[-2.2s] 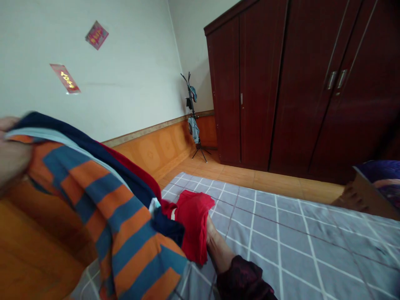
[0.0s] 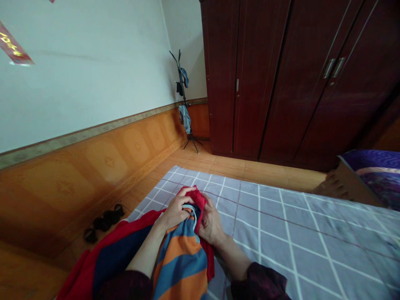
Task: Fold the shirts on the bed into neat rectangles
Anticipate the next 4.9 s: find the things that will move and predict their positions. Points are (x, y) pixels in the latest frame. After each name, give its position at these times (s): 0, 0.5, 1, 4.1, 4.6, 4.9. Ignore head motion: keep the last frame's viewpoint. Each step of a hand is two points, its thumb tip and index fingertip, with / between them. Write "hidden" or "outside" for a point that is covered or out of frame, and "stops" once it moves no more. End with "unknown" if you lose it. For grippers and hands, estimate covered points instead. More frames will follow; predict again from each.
orange and blue striped shirt: (181, 260) (181, 260) (180, 266) (179, 228) (161, 174) (154, 155)
red shirt: (198, 215) (198, 215) (197, 210) (136, 295) (140, 229) (141, 208)
navy blue shirt: (119, 254) (119, 254) (120, 254) (113, 235) (114, 192) (115, 176)
pale blue shirt: (191, 210) (191, 212) (194, 221) (95, 247) (113, 187) (117, 171)
left hand: (187, 212)/(197, 209) (187, 214)/(196, 210) (188, 219)/(200, 218) (83, 86)/(85, 91) unknown
right hand: (191, 218)/(190, 198) (192, 218)/(190, 199) (211, 196)/(209, 194) unknown

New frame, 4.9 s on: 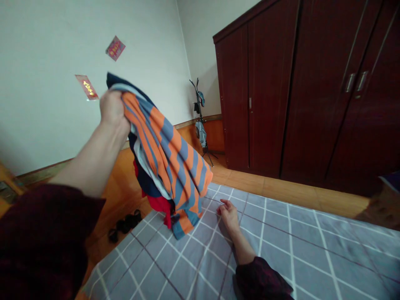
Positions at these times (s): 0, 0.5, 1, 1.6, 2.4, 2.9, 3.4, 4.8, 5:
orange and blue striped shirt: (172, 163) (180, 238) (188, 237) (196, 259) outside outside (247, 292) outside (259, 299)
red shirt: (159, 203) (158, 211) stops
navy blue shirt: (145, 177) (179, 199) (180, 215) stops
pale blue shirt: (150, 171) (144, 245) (153, 246) (168, 267) stops
left hand: (121, 94)/(134, 94) (144, 254)/(143, 248) (149, 249)/(147, 242) (153, 278)/(156, 254) (190, 195)/(190, 187) (268, 286)/(272, 287) (214, 220)/(216, 219) (234, 243)/(233, 239) (234, 247)/(231, 256)
right hand: (221, 206)/(220, 201) (217, 202)/(216, 202) (210, 207)/(211, 209) (243, 235)/(244, 230) outside outside outside unknown

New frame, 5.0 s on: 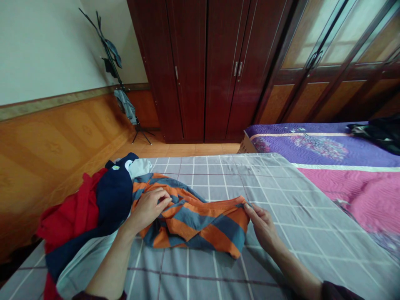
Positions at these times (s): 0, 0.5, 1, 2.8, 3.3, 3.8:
orange and blue striped shirt: (191, 218) (190, 219) (187, 219) (194, 133) (216, 119) hidden
left hand: (171, 198)/(170, 206) (180, 207)/(179, 211) (165, 186)/(165, 189) outside/(57, 12) outside unknown
right hand: (244, 205)/(236, 208) (241, 208)/(236, 201) (233, 215)/(233, 203) outside/(361, 10) unknown

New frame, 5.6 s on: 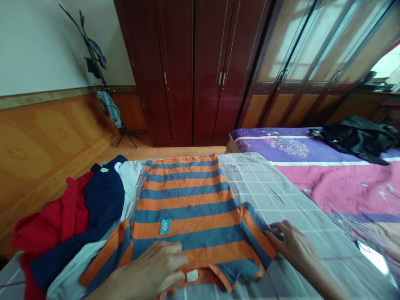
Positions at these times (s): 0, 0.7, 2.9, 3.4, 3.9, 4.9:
orange and blue striped shirt: (186, 217) (187, 213) (180, 193) (177, 196) (177, 194) (190, 195)
left hand: (182, 272)/(181, 274) (244, 275)/(247, 243) unknown
right hand: (267, 229)/(271, 230) (273, 232)/(271, 225) (150, 162)/(152, 159) (143, 159)/(145, 157) (161, 165)/(160, 161) (215, 155)/(217, 153)

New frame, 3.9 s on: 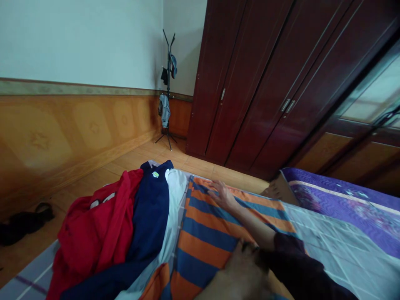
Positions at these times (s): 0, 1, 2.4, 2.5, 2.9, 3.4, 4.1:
orange and blue striped shirt: (225, 246) (237, 251) (244, 268) (243, 270) (243, 275) (242, 271) (243, 287)
right hand: (210, 191)/(209, 186) (279, 203)/(281, 202) (275, 229)/(273, 214) (277, 229)/(278, 215) (277, 232)/(279, 219) (278, 231)/(280, 219) (281, 231)/(281, 219)

